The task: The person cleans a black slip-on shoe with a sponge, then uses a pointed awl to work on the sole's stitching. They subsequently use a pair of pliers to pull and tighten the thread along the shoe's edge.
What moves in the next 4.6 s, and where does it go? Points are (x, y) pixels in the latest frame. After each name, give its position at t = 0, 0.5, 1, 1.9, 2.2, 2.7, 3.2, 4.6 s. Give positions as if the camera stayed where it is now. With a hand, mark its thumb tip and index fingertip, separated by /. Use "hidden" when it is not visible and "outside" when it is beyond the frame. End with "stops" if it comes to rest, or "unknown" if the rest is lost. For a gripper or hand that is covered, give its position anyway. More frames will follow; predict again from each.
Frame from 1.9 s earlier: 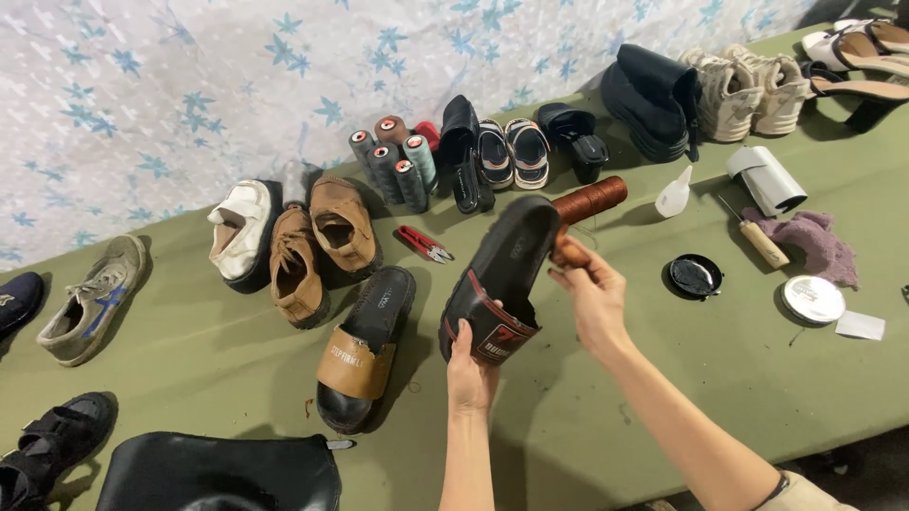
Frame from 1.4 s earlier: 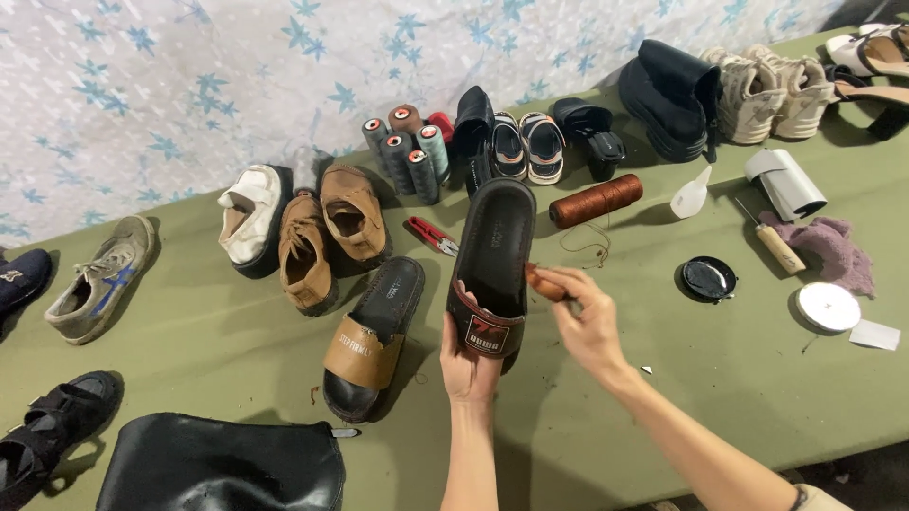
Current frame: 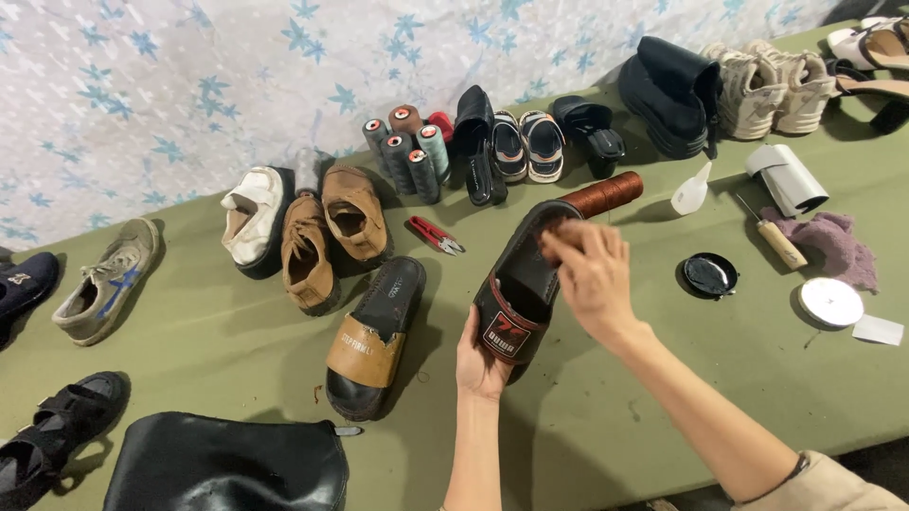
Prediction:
black slide sandal with red-trimmed strap: (525, 287) (522, 285) (525, 281) (522, 280) (522, 282) (521, 286) (501, 294) (503, 285)
orange-brown sponge: (554, 240) (558, 231) (532, 284) (521, 294) (543, 302) (495, 302) (525, 323) (513, 314)
left hand: (472, 302)/(499, 291) (470, 299)/(500, 293) (468, 297)/(496, 289) (464, 295)/(497, 288) (451, 300)/(496, 286) (462, 317)/(516, 292) (454, 316)/(525, 288) (434, 319)/(507, 283)
right hand: (571, 258)/(546, 239) (579, 250)/(557, 226) (555, 296)/(522, 282) (536, 307)/(512, 305) (560, 301)/(537, 305) (518, 315)/(486, 305) (549, 337)/(522, 330) (537, 333)/(508, 320)

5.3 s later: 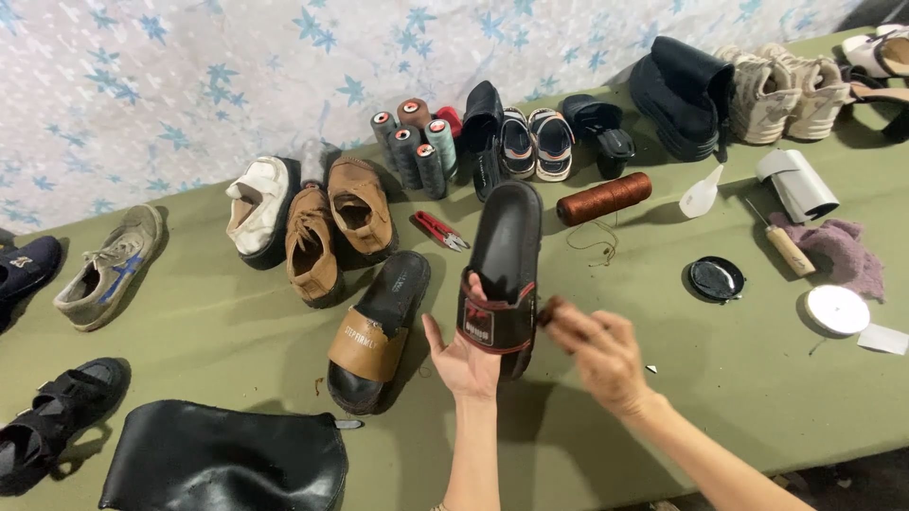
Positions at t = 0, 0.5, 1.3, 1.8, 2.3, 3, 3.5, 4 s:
black slide sandal with red-trimmed strap: (501, 278) (499, 276) (512, 291) (543, 307) (562, 324) (550, 326) (543, 327) (542, 329)
orange-brown sponge: (555, 312) (706, 285) (717, 289) (683, 319) (697, 327) stops
open tin of black shoe polish: (716, 280) (716, 280) (716, 280) (716, 280) (712, 271) (742, 261) stops
left hand: (424, 316)/(469, 277) (441, 319)/(469, 283) (502, 335)/(497, 298) (533, 343)/(534, 321) (561, 363)/(514, 390) (547, 365)/(546, 359) (533, 372)/(521, 378) (529, 371)/(523, 377)
right hand: (572, 336)/(555, 326) (705, 311)/(699, 279) (699, 301)/(732, 273) (671, 331)/(678, 309) (697, 287)/(723, 253) (605, 326)/(626, 278) (607, 328)/(619, 286) (606, 326)/(621, 285)

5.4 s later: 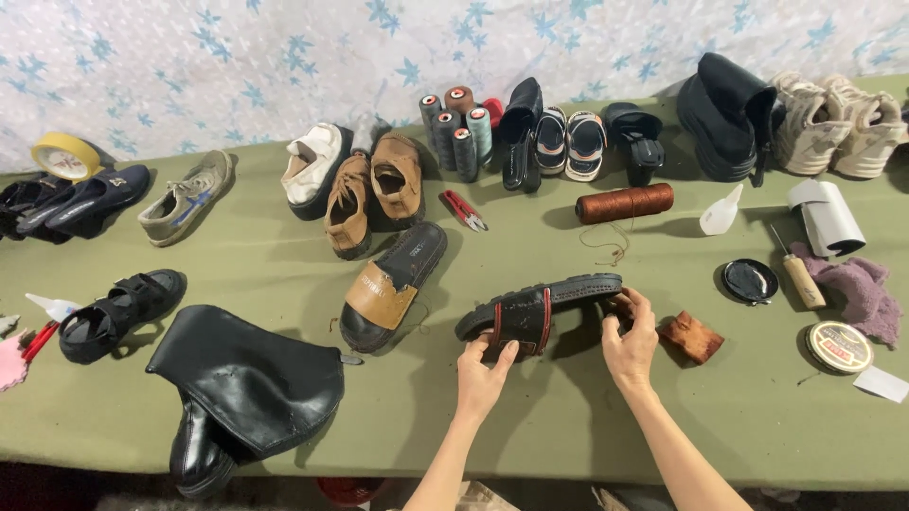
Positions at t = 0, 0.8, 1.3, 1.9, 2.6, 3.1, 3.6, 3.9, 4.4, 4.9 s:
black slide sandal with red-trimmed strap: (538, 309) (549, 277) stops
left hand: (517, 343)/(512, 345) (517, 298)/(517, 284) (510, 303)/(501, 293) (448, 207)/(450, 192) (400, 179)/(406, 180) (305, 162)/(324, 156) (331, 153)/(336, 145) (469, 306)/(475, 297) (499, 279)/(505, 294) (514, 285)/(519, 278)
right hand: (612, 320)/(625, 290) (622, 311)/(637, 277) (620, 313)/(636, 275) (398, 350)/(343, 324) (359, 435)/(285, 431) (349, 383)/(320, 409) (413, 415)/(397, 384) (570, 315)/(570, 303) (536, 291)/(541, 279) (550, 290)/(546, 270)

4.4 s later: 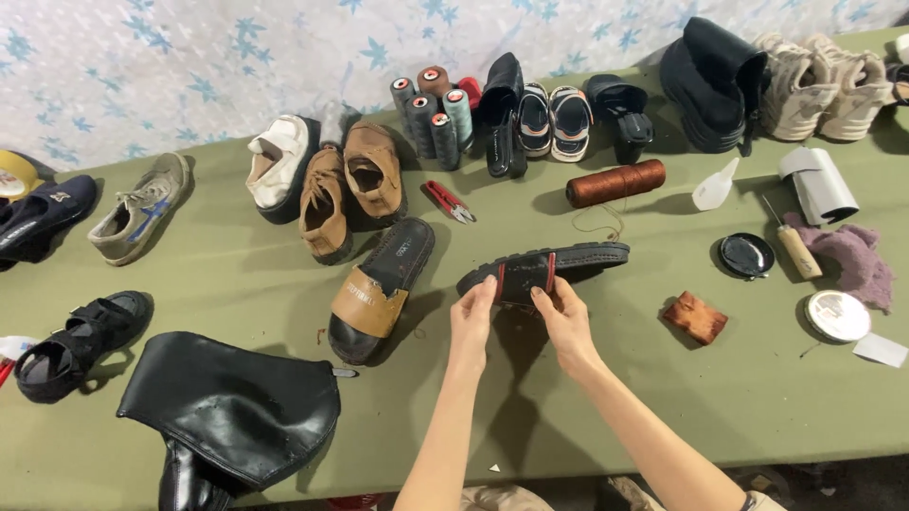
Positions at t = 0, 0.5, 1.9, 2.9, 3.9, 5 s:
black slide sandal with red-trimmed strap: (541, 273) (549, 276) (541, 292) (540, 294) (532, 294) (545, 299)
wooden-handled awl: (794, 246) (794, 246) (794, 246) (791, 239) (555, 299) (566, 325)
left hand: (493, 279)/(501, 294) (512, 289)/(517, 280) (476, 288)/(481, 284) (467, 317)/(467, 309) (463, 313)/(468, 309) (533, 316)/(481, 271)
right hand: (533, 288)/(536, 274) (550, 289)/(543, 267) (566, 321)/(545, 320) (802, 248)/(817, 249) (575, 322)/(560, 294) (578, 362)/(564, 316)

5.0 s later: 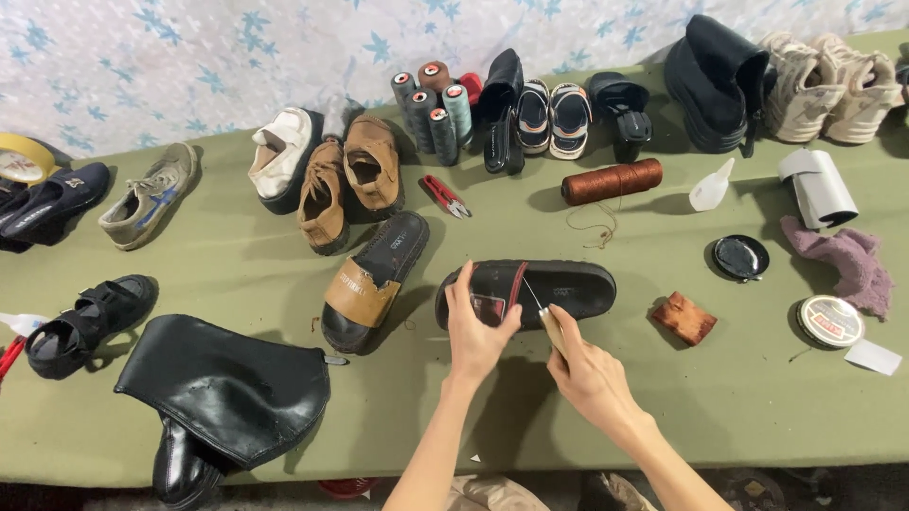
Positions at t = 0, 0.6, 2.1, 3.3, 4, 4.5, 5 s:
black slide sandal with red-trimmed strap: (525, 292) (528, 322) (526, 313) (523, 287) (530, 288) (527, 281) (527, 278)
wooden-handled awl: (548, 319) (570, 340) (533, 341) (566, 327) (578, 324) stops
left hand: (518, 309)/(469, 263) (528, 355)/(478, 318) (526, 339)/(481, 317) (482, 270)/(473, 254) (506, 317)/(479, 259) (488, 307)/(475, 253) (504, 299)/(482, 255)
right hand: (562, 357)/(551, 311) (583, 366)/(579, 332) (555, 355)/(554, 356) (562, 334)/(559, 327) (569, 326)/(561, 325) stops

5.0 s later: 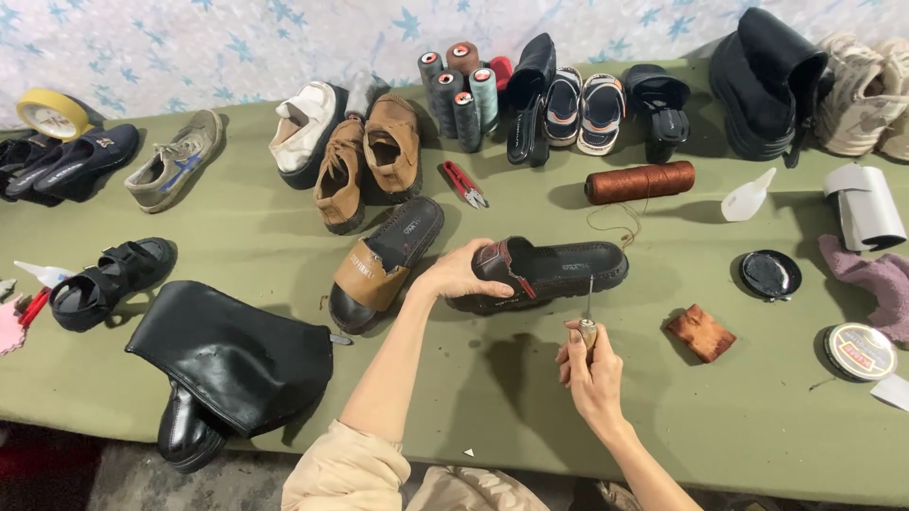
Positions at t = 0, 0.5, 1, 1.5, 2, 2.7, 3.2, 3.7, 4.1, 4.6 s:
black slide sandal with red-trimmed strap: (537, 274) (542, 279) (542, 282) (541, 280) (540, 279) (549, 307) stops
wooden-handled awl: (588, 328) (577, 307) (560, 286) (550, 283) (549, 286) (618, 306) (622, 312) (616, 312) stops
left hand: (511, 294)/(494, 247) (522, 316)/(494, 250) (521, 321)/(499, 252) (520, 321)/(499, 254) (520, 321)/(498, 254) (499, 327)/(508, 300) (494, 339)/(513, 313) (496, 338)/(512, 315) (513, 338)/(506, 324) (505, 336)/(505, 322)
right hand: (576, 333)/(566, 332) (571, 323)/(582, 302) (568, 305)/(560, 276) (558, 306)/(555, 278) (556, 309)/(555, 278) (610, 322)/(628, 293) (611, 323)/(630, 304) (609, 320)/(617, 319) (608, 321)/(613, 316) (602, 322)/(601, 314)

